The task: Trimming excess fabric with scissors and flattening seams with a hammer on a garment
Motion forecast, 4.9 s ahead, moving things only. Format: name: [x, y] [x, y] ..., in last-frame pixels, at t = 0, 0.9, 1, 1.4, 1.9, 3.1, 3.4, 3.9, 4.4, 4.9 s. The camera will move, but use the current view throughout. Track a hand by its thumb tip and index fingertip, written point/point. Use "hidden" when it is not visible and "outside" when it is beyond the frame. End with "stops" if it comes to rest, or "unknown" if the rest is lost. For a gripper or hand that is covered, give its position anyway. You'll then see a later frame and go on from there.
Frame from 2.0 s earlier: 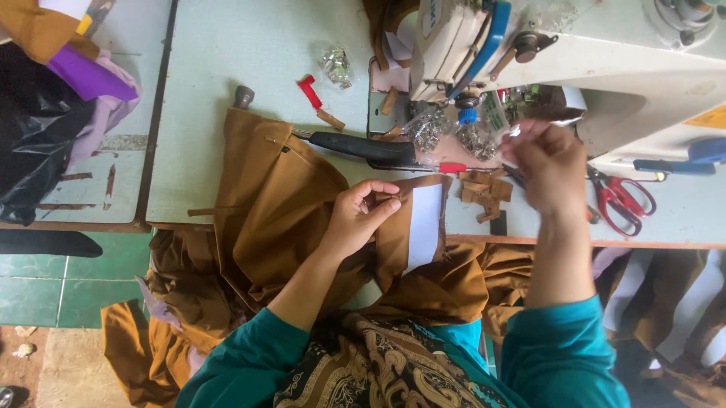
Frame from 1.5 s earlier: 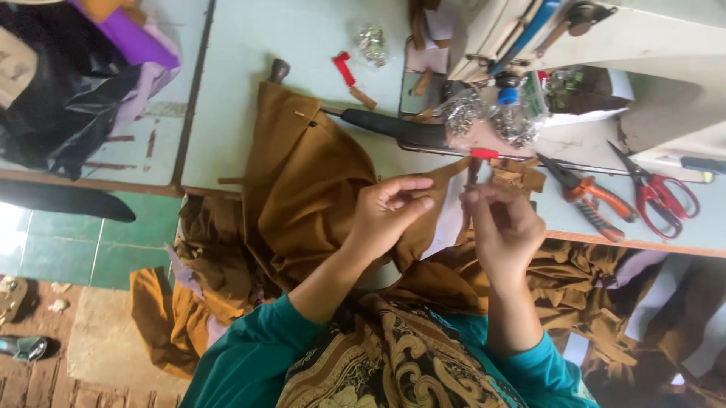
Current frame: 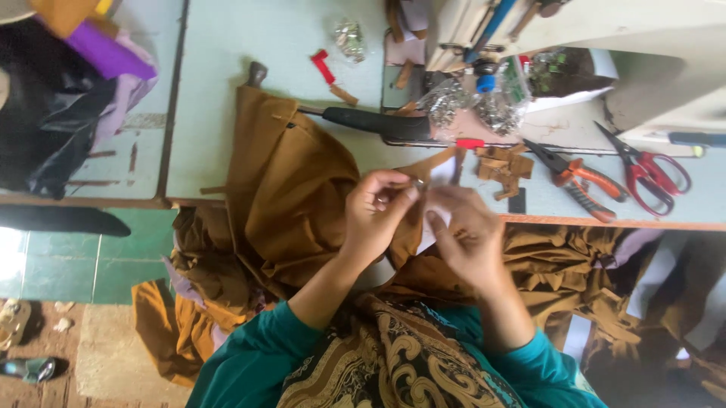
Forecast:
orange-handled pliers: [573, 176] [565, 210] [508, 239] [435, 241] [430, 236] [458, 223] [456, 223] [442, 233] [526, 215] [556, 159]
left hand: [413, 191]/[404, 177] [414, 183]/[411, 171] [413, 185]/[413, 171] [412, 184]/[410, 167] [404, 180]/[406, 165] [416, 185]/[423, 167] [417, 183]/[424, 171] [412, 184]/[424, 173] [404, 189]/[410, 180] [471, 239]/[475, 239]
right hand: [426, 212]/[433, 227] [585, 208]/[539, 221] [508, 249]/[488, 222] [454, 281]/[439, 274] [433, 265]/[423, 263] [455, 247]/[461, 242] [454, 245]/[459, 241] [440, 263]/[437, 253] [524, 236]/[521, 225] [545, 175]/[569, 171]

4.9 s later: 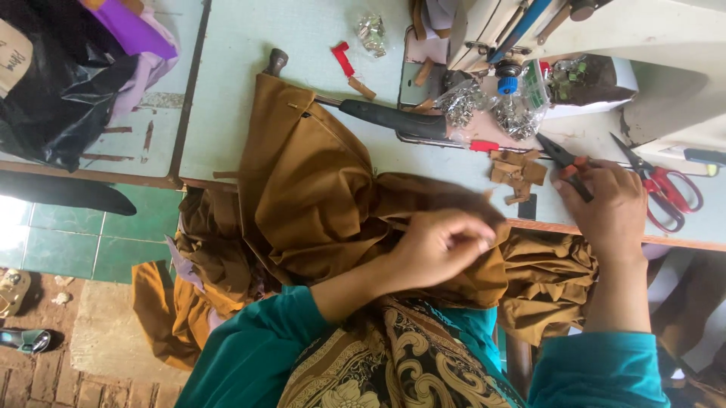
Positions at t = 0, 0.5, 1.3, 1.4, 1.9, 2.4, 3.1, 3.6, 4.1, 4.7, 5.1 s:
black-handled claw hammer: [353, 109] [353, 109] [353, 109] [353, 109] [353, 101] [444, 157] [431, 152] [405, 79] [453, 141] [480, 206] [478, 202]
brown trousers: [352, 204] [352, 204] [336, 193] [329, 192] [312, 196] [329, 209] [328, 208] [317, 202] [319, 200] [333, 201] [332, 202]
left hand: [486, 240]/[491, 240] [449, 205]/[462, 193] [416, 177]/[417, 178] [426, 180]/[417, 169] [428, 208]/[416, 170] [429, 206]/[420, 173] [428, 210]/[423, 174] [429, 211]/[424, 176] [427, 212]/[422, 176] [428, 217]/[428, 178] [430, 222]/[429, 181]
right hand: [561, 183]/[585, 181] [472, 191]/[438, 156] [437, 168]/[442, 161] [420, 151]/[425, 139] [359, 106]/[353, 93] [461, 184]/[451, 152] [443, 176]/[443, 149] [417, 110]/[425, 79] [469, 165]/[462, 137] [495, 241]/[493, 203] [493, 237]/[491, 201]

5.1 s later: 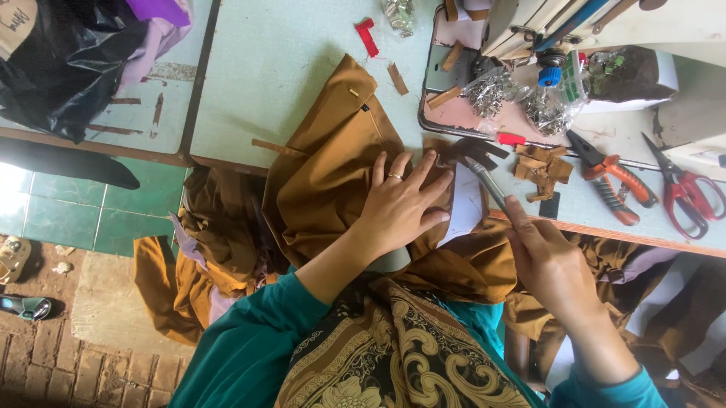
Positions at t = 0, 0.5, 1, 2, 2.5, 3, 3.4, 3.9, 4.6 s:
black-handled claw hammer: [499, 199] [501, 198] [502, 195] [494, 197] [494, 171] [380, 75] [366, 71] [373, 76] [373, 76]
brown trousers: [352, 193] [351, 193] [352, 191] [350, 191] [350, 189] [342, 186] [336, 187] [346, 188] [365, 189]
small metal hook fastener: [434, 158] [434, 158] [434, 158] [434, 158] [434, 158] [434, 158] [434, 158] [430, 162] [492, 191]
left hand: [446, 217]/[448, 175] [447, 217]/[449, 174] [444, 217]/[438, 167] [440, 230]/[440, 170] [451, 219]/[439, 154] [438, 217]/[425, 164] [413, 169]/[405, 147] [422, 158]/[413, 155] [478, 183]/[469, 179]
right hand: [511, 236]/[513, 199] [509, 237]/[513, 196] [514, 236]/[515, 196] [505, 232]/[505, 193] [507, 201]/[508, 162] [388, 92]/[379, 65] [381, 86]/[367, 59] [437, 132]/[444, 132] [487, 200]/[487, 185]

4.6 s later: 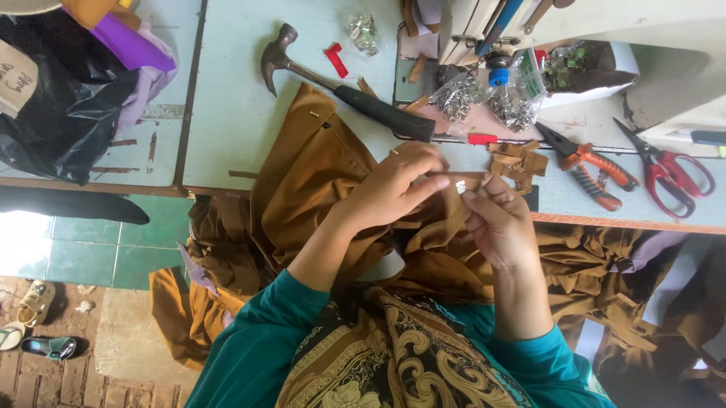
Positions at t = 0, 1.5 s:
small metal hook fastener: [461, 187] [446, 191]
left hand: [447, 181]/[440, 178] [443, 172]/[429, 195]
right hand: [468, 198]/[465, 183] [465, 184]/[452, 193]

